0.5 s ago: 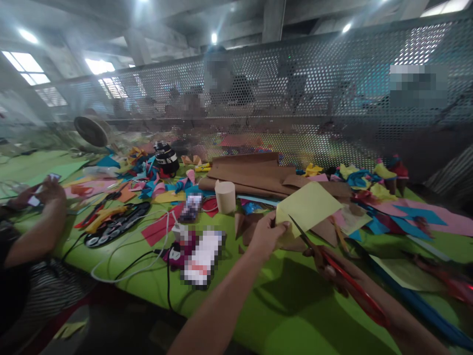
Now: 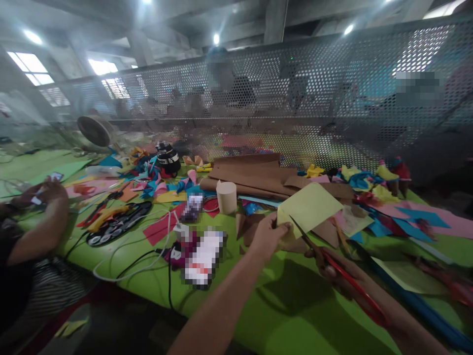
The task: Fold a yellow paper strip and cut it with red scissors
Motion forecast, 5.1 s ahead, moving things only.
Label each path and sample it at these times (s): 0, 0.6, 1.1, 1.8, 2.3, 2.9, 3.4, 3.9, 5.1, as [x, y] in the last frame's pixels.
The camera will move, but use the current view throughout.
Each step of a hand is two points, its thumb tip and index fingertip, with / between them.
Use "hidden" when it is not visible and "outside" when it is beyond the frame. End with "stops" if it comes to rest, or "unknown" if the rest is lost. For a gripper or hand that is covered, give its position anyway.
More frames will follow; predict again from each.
yellow paper strip: [307, 208] [306, 208] [306, 207] [303, 209] [288, 224] [289, 224] [286, 228] [286, 230] [297, 238]
left hand: [295, 224]/[290, 218] [297, 224]/[292, 218] [297, 224]/[292, 218] [284, 216]/[279, 223] [286, 217]/[281, 224] [288, 216]/[282, 223] [289, 217]/[282, 224] [288, 218]/[281, 226] [300, 230]/[294, 232]

